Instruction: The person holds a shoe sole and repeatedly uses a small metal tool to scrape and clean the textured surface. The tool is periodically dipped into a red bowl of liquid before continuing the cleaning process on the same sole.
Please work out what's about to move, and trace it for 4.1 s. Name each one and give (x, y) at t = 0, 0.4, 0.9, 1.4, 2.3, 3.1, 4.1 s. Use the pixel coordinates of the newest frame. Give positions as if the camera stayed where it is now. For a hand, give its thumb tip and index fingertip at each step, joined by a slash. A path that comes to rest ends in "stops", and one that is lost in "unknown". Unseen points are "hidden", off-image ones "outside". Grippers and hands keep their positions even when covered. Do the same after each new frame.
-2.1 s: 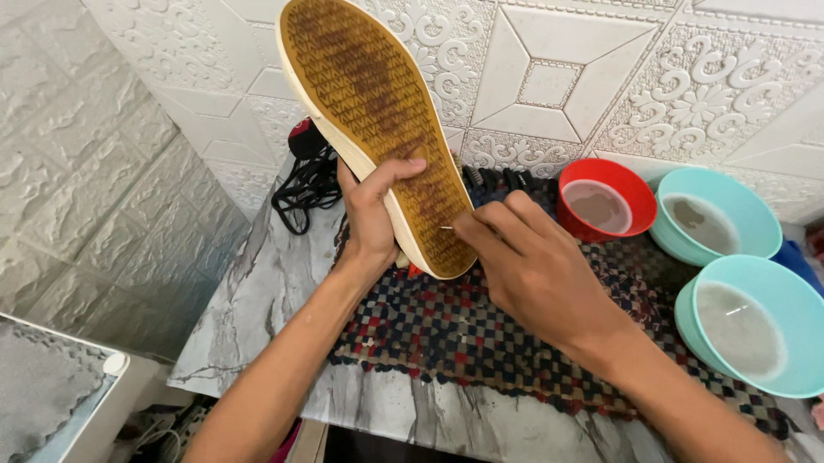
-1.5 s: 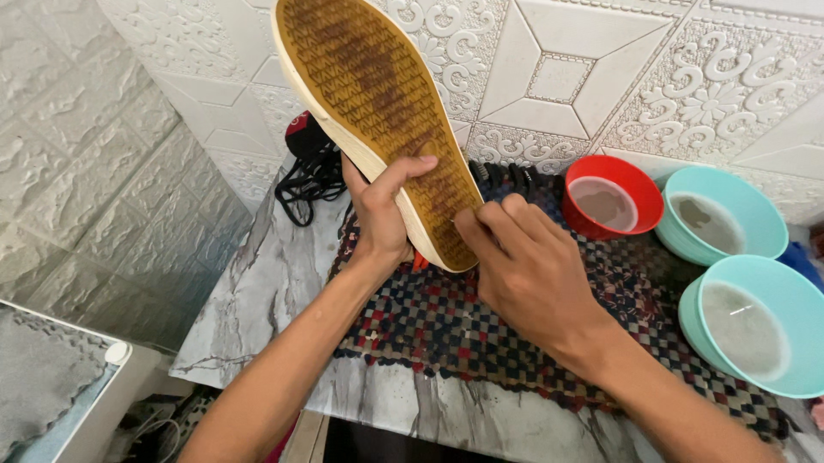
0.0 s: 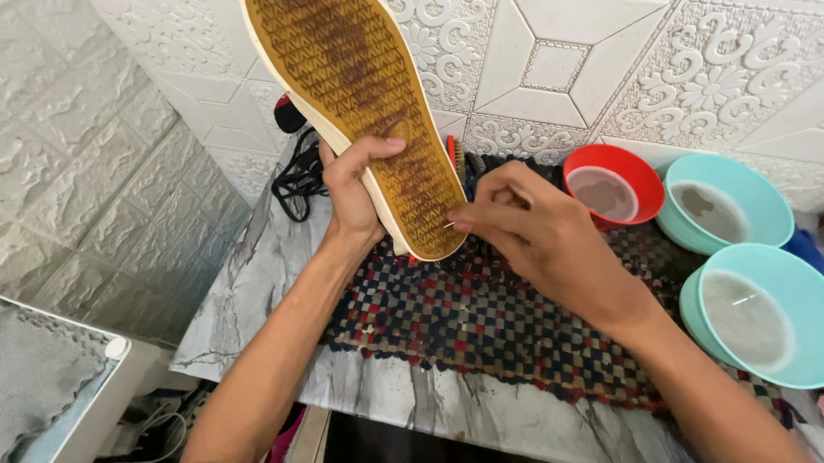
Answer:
sneaker with brown gum sole: (363, 103) (366, 109) (387, 119) (387, 120) (374, 109) (377, 107) (389, 113)
thin metal pick: (451, 224) (458, 220) (446, 225) (452, 226) (463, 228) (712, 198) (467, 208)
left hand: (393, 150)/(372, 115) (395, 152)/(373, 116) (423, 167)/(396, 135) (423, 166)/(396, 134) (401, 153)/(384, 116) (408, 160)/(388, 117) (424, 155)/(404, 116)
right hand: (470, 233)/(451, 225) (482, 228)/(468, 214) (464, 236)/(459, 217) (479, 243)/(453, 234) (476, 235)/(463, 219) (745, 208)/(721, 213) (503, 217)/(473, 197)

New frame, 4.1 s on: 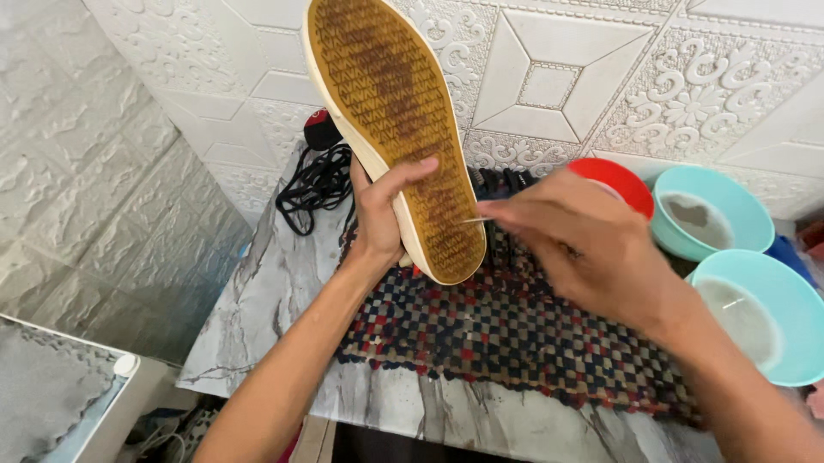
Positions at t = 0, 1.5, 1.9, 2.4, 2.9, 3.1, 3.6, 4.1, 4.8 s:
sneaker with brown gum sole: (399, 131) (404, 139) (387, 133) (390, 138) (383, 134) (389, 136) (374, 131) stops
thin metal pick: (478, 220) (440, 241) (446, 231) (438, 234) (442, 241) (444, 245) (449, 253) (456, 296) (464, 276)
left hand: (434, 170)/(413, 134) (439, 171)/(414, 142) (426, 164)/(405, 142) (430, 165)/(405, 136) (422, 164)/(385, 136) (425, 165)/(393, 136) (406, 158)/(390, 143) (400, 155)/(385, 135) (408, 159)/(386, 133)
right hand: (510, 228)/(485, 210) (473, 251)/(447, 243) (462, 240)/(453, 230) (469, 245)/(448, 237) (471, 253)/(441, 248) (473, 261)/(447, 251) (463, 258)/(448, 249) (472, 301)/(458, 298) (478, 286)/(478, 286)

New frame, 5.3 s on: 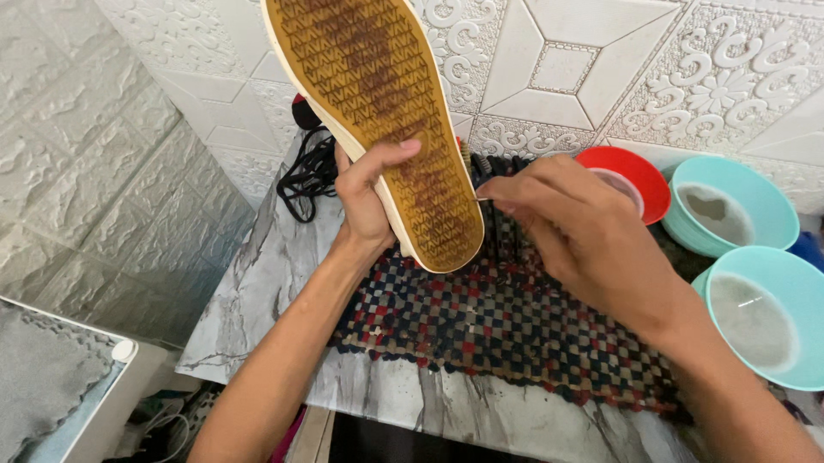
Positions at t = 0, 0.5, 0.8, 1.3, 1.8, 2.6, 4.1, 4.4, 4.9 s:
sneaker with brown gum sole: (384, 113) (388, 114) (403, 118) (417, 126) (435, 130) (476, 143) (483, 155) (488, 161) (481, 163)
thin metal pick: (485, 199) (518, 204) (534, 207) (558, 210) (524, 191) (464, 126) (473, 131) (554, 77) (588, 47)
left hand: (412, 154)/(392, 110) (415, 161)/(396, 120) (432, 172)/(409, 124) (438, 173)/(430, 137) (394, 145)/(446, 120) (431, 152)/(464, 123) (448, 153)/(471, 147) (446, 156)/(479, 141) (457, 174)/(493, 143)
right hand: (508, 214)/(483, 197) (637, 194)/(627, 208) (634, 188)/(614, 191) (585, 223)/(561, 215) (529, 227)/(515, 180) (491, 127)/(482, 118) (493, 134)/(484, 135) (568, 76)/(578, 64) (594, 65)/(600, 46)

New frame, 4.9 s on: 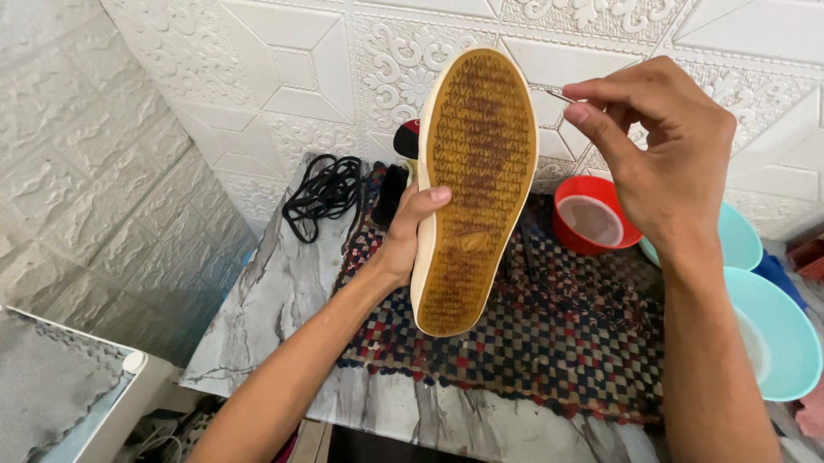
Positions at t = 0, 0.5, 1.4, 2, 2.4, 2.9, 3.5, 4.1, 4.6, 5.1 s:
sneaker with brown gum sole: (474, 190) (456, 182) (470, 186) (465, 185) (452, 180) (441, 174) (422, 166) (393, 160) stops
thin metal pick: (561, 96) (521, 131) (496, 138) (519, 135) (557, 120) (515, 178) (461, 251) (447, 239) (452, 256) (470, 248)
left hand: (453, 199)/(484, 173) (436, 188)/(479, 161) (460, 204)/(465, 164) (448, 192)/(475, 159) (432, 182)/(473, 159) (416, 175)/(454, 164) (397, 159)/(431, 150) (373, 159)/(391, 138) (389, 174)/(386, 151) (372, 160)/(414, 146)
right hand: (567, 111)/(571, 96) (532, 143)/(533, 120) (538, 133)/(514, 140) (524, 142)/(526, 135) (565, 127)/(567, 116) (599, 227)/(596, 216) (490, 263)/(458, 242) (488, 247)/(460, 243) (472, 269)/(455, 270) (480, 259)/(476, 258)

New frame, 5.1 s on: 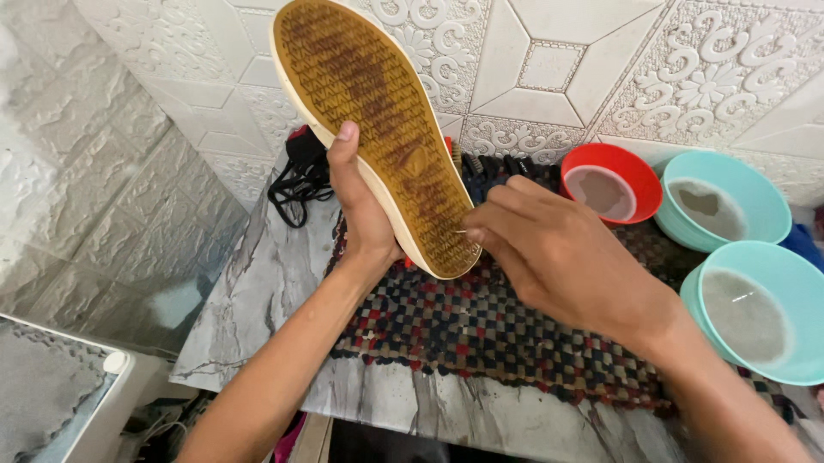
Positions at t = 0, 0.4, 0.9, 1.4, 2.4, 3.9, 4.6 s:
sneaker with brown gum sole: (380, 135) (370, 133) (378, 135) (367, 127) (359, 124) stops
thin metal pick: (462, 231) (448, 231) hidden hidden (444, 236) (456, 231) (434, 247)
left hand: (347, 134)/(398, 115) (336, 131)/(389, 114) (348, 132)/(369, 122) (328, 125)/(371, 100) (321, 123)/(372, 102) (319, 118)/(374, 106) (320, 116)/(368, 103)
right hand: (473, 244)/(469, 242) (475, 238)/(463, 238) (489, 260)/(465, 261) (478, 288)/(425, 242) (458, 244)/(457, 234) (464, 245)/(449, 231) (448, 260)/(444, 246)

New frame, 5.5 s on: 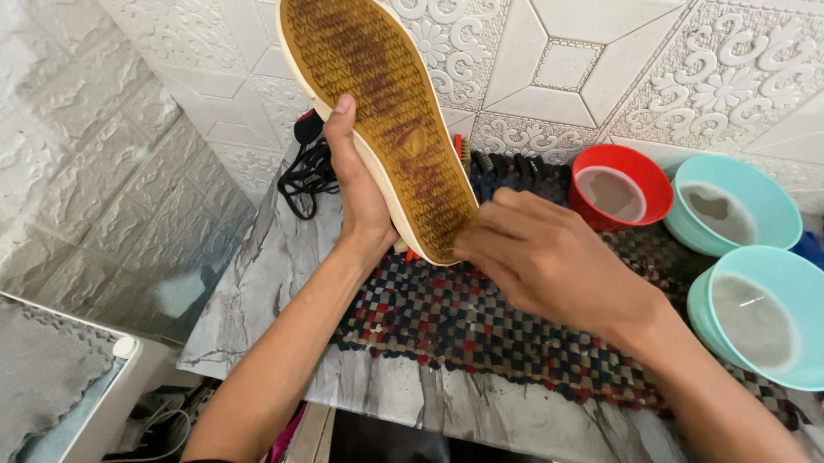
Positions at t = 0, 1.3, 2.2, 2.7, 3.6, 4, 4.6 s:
sneaker with brown gum sole: (382, 116) (395, 119) (404, 126) (410, 130) (414, 134) (405, 124) (403, 124)
thin metal pick: hidden (487, 228) (448, 243) (443, 242) hidden hidden hidden
left hand: (345, 109)/(398, 92) (356, 110)/(401, 98) (372, 111)/(417, 105) (381, 113)/(422, 102) (385, 112)/(416, 108) (372, 108)/(419, 105) (368, 111)/(411, 100)
right hand: (462, 259)/(461, 255) (503, 246)/(473, 219) (467, 255)/(463, 244) (473, 249)/(461, 250) (452, 267)/(456, 265) (464, 244)/(452, 243) (490, 329)/(425, 303)

